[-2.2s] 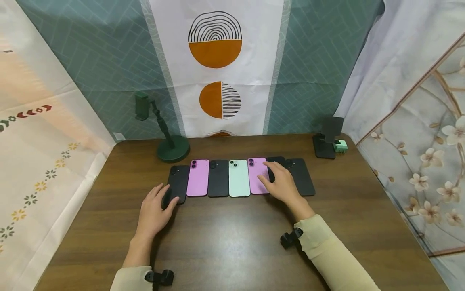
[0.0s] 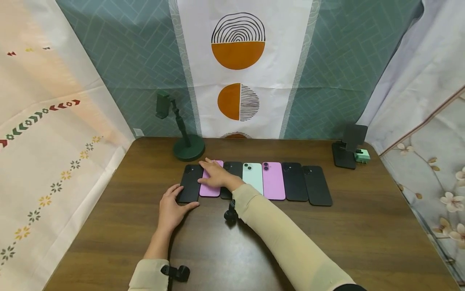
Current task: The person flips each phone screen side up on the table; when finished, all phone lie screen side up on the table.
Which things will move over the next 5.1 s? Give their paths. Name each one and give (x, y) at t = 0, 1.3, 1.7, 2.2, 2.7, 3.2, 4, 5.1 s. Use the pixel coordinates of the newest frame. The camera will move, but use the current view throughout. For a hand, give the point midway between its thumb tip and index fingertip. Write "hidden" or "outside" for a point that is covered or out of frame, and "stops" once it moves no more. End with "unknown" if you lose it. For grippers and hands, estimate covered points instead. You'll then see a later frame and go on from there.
left hand: (187, 195) (183, 189) (177, 185) (182, 189) (181, 191) (182, 191) (198, 188) (210, 191)
right hand: (196, 171) (194, 162) (193, 164) (193, 169) (191, 170) (191, 169) (209, 161) (216, 167)

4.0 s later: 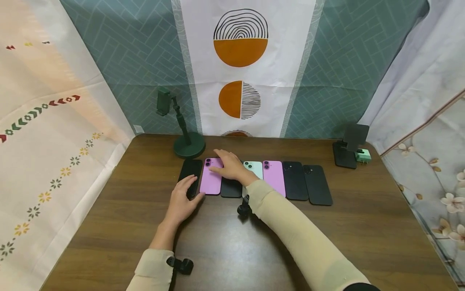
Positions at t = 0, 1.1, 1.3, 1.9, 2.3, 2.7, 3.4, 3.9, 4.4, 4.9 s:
left hand: (198, 186) (211, 189) (211, 189) (212, 189) (212, 189) (211, 188) (209, 183) (207, 181) (203, 181) (205, 185)

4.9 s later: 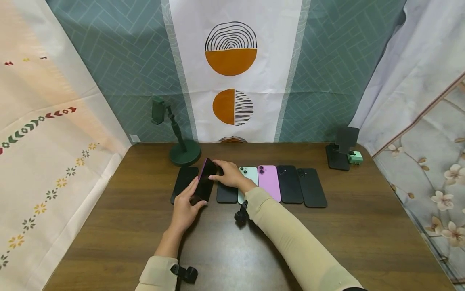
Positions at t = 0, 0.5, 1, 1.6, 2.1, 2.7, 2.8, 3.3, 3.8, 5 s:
left hand: (200, 191) (199, 192) (202, 195) (206, 196) (218, 195) (228, 193) (229, 193) (231, 195) (231, 194) (229, 187)
right hand: (209, 168) (208, 170) (208, 171) (210, 168) (223, 165) (231, 168) (231, 169) (231, 169) (231, 169) (231, 164)

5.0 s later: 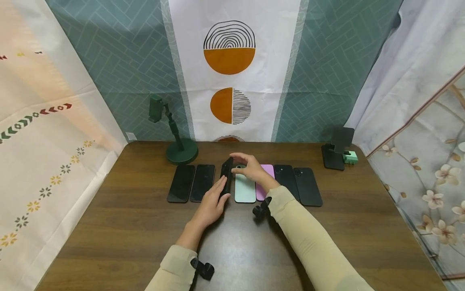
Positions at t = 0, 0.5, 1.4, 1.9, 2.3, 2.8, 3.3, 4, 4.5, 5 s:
left hand: (226, 186) (222, 183) (220, 189) (219, 191) (222, 195) (227, 192) (240, 196) (249, 194) stops
right hand: (229, 163) (225, 163) (223, 167) (222, 170) (223, 172) (231, 162) (245, 165) (249, 170) (248, 170) (249, 165)

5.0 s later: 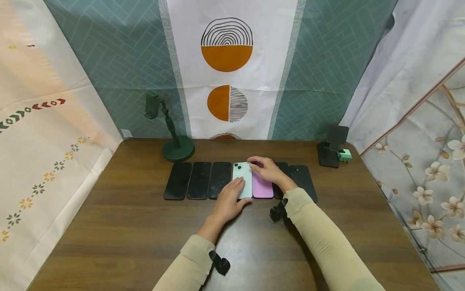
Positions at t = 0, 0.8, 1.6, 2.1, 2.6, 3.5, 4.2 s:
left hand: (247, 190) (245, 187) (241, 186) (239, 187) (237, 188) (239, 193) (247, 190)
right hand: (246, 163) (243, 164) (239, 166) (238, 167) (239, 170) (241, 172) (251, 164)

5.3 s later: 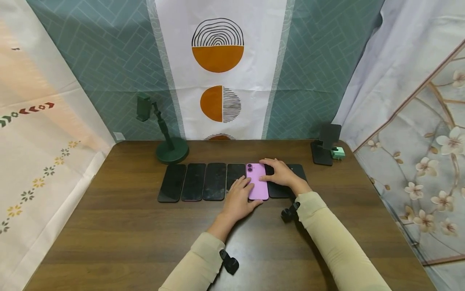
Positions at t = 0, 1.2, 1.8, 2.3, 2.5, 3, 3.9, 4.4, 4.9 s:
pink phone: (257, 181) (258, 179) (256, 178) (254, 175) (252, 175) (248, 176) (256, 181) stops
left hand: (256, 193) (260, 191) (258, 189) (255, 185) (254, 184) (248, 185) (254, 191) (255, 192) (259, 187)
right hand: (258, 170) (263, 164) (260, 163) (254, 161) (250, 161) (247, 166) (254, 170) (253, 171) (263, 164)

